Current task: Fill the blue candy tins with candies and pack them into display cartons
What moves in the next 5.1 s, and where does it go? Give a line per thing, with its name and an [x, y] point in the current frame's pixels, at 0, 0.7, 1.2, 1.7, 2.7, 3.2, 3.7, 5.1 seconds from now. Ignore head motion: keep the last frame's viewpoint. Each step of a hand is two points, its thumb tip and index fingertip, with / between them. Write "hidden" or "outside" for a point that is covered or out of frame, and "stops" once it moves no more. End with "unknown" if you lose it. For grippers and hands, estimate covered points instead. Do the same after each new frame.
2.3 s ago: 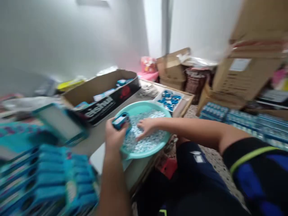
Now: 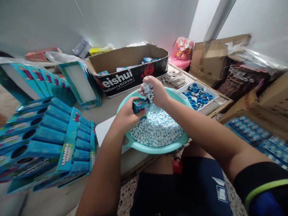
blue candy tin: [140, 106] [138, 107] [138, 105] [138, 103] [135, 101] [134, 100] [135, 102] [101, 126]

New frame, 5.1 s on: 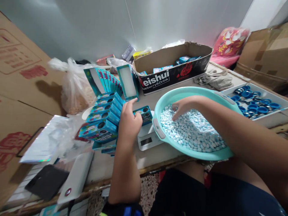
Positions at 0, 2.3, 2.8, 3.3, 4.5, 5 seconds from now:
blue candy tin: [143, 116] [151, 120] [149, 121] [154, 99] [174, 100] [170, 99]
handful of blue and white candies: hidden hidden hidden [180, 104] [181, 84] [177, 89]
left hand: [136, 114]/[139, 99] [147, 125]/[146, 115] [147, 126]/[144, 113] [162, 103]/[150, 96] [183, 105]/[176, 99] [179, 102]/[171, 96]

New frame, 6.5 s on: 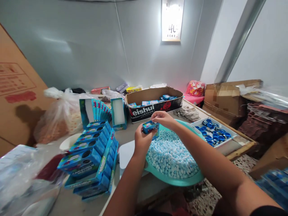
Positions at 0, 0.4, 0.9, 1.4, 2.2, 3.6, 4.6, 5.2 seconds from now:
blue candy tin: [151, 129] [150, 128] [150, 128] [150, 127] [130, 145] [131, 135] [139, 137] [131, 144]
left hand: [157, 128]/[151, 124] [157, 128]/[151, 123] [158, 128]/[151, 123] [157, 127]/[150, 123] [136, 142]/[130, 136] [135, 139]/[119, 126] [137, 141]/[138, 129] [125, 142]/[122, 130]
right hand: [152, 121]/[151, 121] [154, 120]/[152, 121] [151, 120]/[151, 122] [158, 107]/[156, 112] [157, 145]/[154, 144] [160, 139]/[156, 136] [160, 141]/[157, 140] [159, 152]/[155, 143]

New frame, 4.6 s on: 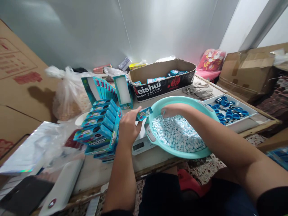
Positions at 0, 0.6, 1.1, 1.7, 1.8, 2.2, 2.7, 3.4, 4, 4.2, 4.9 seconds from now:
blue candy tin: [144, 115] [136, 121] [136, 121] [136, 121] [136, 121] [136, 121] [136, 120] [137, 122] stops
left hand: [142, 119]/[142, 107] [130, 119]/[126, 108] [119, 111]/[125, 111] [121, 111]/[126, 111] [121, 111]/[126, 111] [125, 111]/[128, 111] [135, 116]/[132, 110] [132, 117]/[137, 112] [119, 113]/[124, 109] [121, 113]/[127, 109] [125, 112]/[128, 109]
right hand: [165, 118]/[163, 117] [165, 128]/[161, 120] [165, 123]/[162, 120] [166, 121]/[162, 119] [165, 121]/[162, 118] [164, 119]/[161, 118] [163, 115]/[162, 117] [162, 116]/[162, 117] [161, 115]/[161, 117] [153, 109]/[152, 111] [150, 109]/[150, 112]

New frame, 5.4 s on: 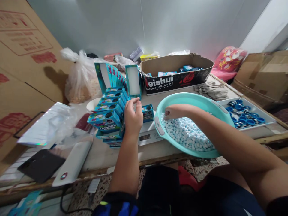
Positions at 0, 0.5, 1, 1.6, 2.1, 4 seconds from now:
blue candy tin: [146, 113] [146, 113] [146, 114] [128, 121] [99, 140] [103, 126]
left hand: [138, 101]/[140, 99] [140, 101]/[141, 99] [152, 108]/[145, 101] [143, 118]/[128, 112] [113, 134]/[96, 133] [120, 128]/[84, 119]
right hand: [165, 120]/[168, 118] [168, 121]/[170, 120] [168, 122]/[170, 120] [168, 123]/[167, 120] [168, 123]/[166, 121] [215, 116]/[214, 111]

